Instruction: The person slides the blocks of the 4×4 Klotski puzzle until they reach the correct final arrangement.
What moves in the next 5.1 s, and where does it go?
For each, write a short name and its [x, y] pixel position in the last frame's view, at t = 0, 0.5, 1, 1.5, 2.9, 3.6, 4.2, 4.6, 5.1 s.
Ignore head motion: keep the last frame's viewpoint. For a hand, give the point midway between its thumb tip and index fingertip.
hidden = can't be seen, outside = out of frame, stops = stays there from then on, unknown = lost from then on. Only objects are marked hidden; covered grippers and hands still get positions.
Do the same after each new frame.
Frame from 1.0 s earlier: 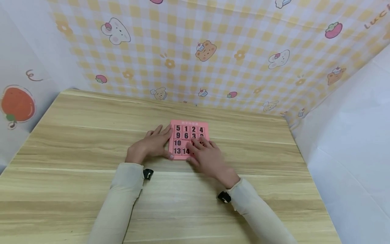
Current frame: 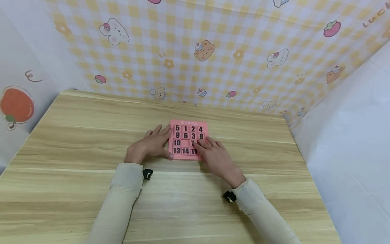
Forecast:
right hand: [195, 149] [194, 150] [194, 151] [192, 151] [190, 153] [190, 153] [182, 154] [175, 152] [176, 152]

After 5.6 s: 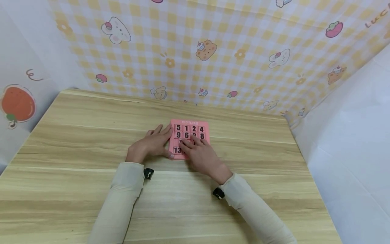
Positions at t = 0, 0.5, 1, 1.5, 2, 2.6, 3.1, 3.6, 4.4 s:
pink number 9 tile: [179, 135] [179, 135] [179, 135] [179, 135] [178, 135] [178, 138] [178, 140] stops
right hand: [180, 152] [182, 152] [185, 153] [181, 145] [178, 138] [177, 142] [177, 144] [177, 146] [181, 143]

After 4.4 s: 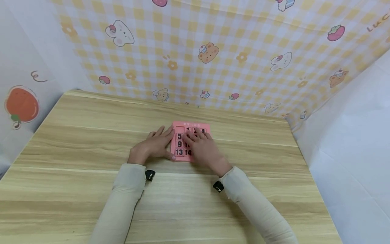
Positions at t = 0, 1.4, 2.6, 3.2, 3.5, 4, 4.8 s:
pink number 2 tile: [196, 130] [194, 130] [188, 130] stops
right hand: [183, 144] [187, 139] [180, 139] [189, 138] [199, 138] [203, 140] [195, 146]

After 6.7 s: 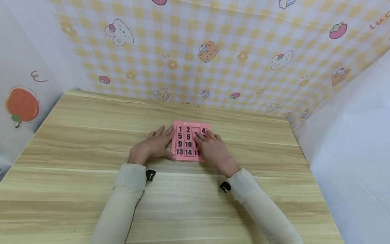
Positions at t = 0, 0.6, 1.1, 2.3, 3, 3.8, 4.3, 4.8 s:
right hand: [195, 142] [194, 140] [195, 139] [195, 136] [204, 139] [203, 143] [201, 146] [200, 149]

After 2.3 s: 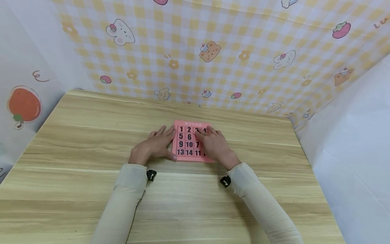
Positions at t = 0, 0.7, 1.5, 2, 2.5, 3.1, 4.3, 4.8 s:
right hand: [196, 137] [205, 139] [204, 144] [202, 146] [201, 149] [199, 153] stops

